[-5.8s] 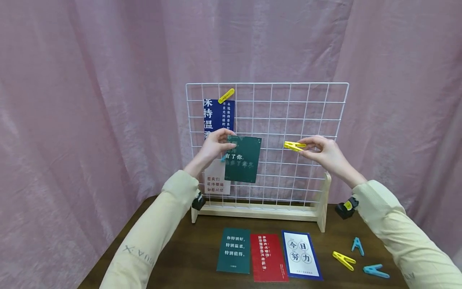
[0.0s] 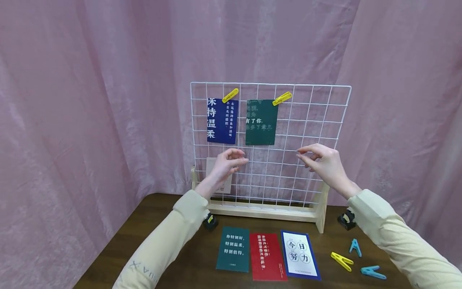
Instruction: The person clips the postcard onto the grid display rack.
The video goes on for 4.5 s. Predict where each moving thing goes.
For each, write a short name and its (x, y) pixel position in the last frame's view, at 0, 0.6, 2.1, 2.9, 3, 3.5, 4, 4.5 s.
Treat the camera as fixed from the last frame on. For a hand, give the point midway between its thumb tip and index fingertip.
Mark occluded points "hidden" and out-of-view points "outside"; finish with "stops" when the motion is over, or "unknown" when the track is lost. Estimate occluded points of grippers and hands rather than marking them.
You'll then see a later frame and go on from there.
green postcard with three white text lines: (234, 249) (234, 249) (234, 249) (234, 248) (234, 248) (234, 246) (232, 239) (235, 228)
blue clothespin: (355, 247) (355, 247) (355, 247) (355, 246) (356, 245) (356, 245) (356, 235) (356, 225)
left hand: (243, 157) (245, 201) (231, 228) (228, 231) (227, 232) (226, 231) (224, 220) (227, 206)
right hand: (297, 155) (302, 182) (345, 233) (351, 240) (351, 241) (350, 249) unknown

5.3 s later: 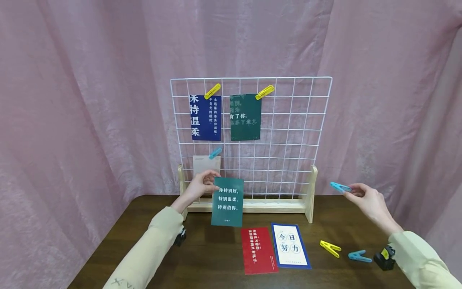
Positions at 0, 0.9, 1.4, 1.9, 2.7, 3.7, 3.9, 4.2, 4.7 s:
green postcard with three white text lines: (228, 201) (231, 194) (235, 189) (240, 182) (239, 177) (237, 174) stops
blue clothespin: (340, 188) (322, 173) (310, 168) (290, 166) (261, 160) (248, 154) stops
left hand: (218, 182) (221, 176) (224, 170) (228, 165) (229, 161) stops
right hand: (343, 190) (326, 174) (313, 169) (295, 165) (264, 158) (250, 151) stops

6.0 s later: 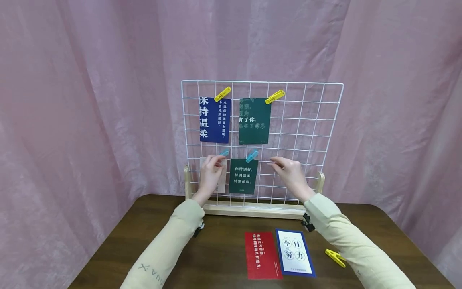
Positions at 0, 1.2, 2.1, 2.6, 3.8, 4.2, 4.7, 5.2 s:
red postcard: (263, 255) (263, 255) (263, 255) (263, 255) (264, 254) (261, 250) (260, 233) (266, 210)
yellow clothespin: (335, 258) (335, 258) (335, 258) (336, 256) (336, 250) (334, 240) (324, 233) (319, 218)
left hand: (222, 162) (251, 224) (257, 235) (255, 238) (251, 238) (248, 227) (243, 214) (244, 199)
right hand: (267, 162) (298, 219) (320, 243) (330, 253) (335, 253) (332, 242) (323, 233) (318, 219)

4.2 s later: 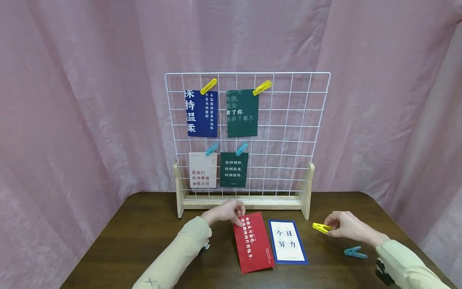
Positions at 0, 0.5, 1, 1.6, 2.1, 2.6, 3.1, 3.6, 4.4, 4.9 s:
red postcard: (253, 242) (252, 225) (256, 203) (255, 174) (260, 171) (261, 156) (265, 143) (274, 129) (284, 118) (290, 112)
yellow clothespin: (323, 229) (313, 222) (308, 207) (311, 181) (308, 169) (309, 165) (312, 149) (321, 123) (311, 101) (307, 90)
left hand: (240, 220) (235, 207) (235, 192) (232, 171) (234, 164) (236, 160) (240, 149) (249, 137) (259, 126) (264, 120)
right hand: (322, 230) (313, 221) (308, 208) (312, 183) (309, 171) (310, 168) (314, 151) (321, 127) (317, 101) (311, 90)

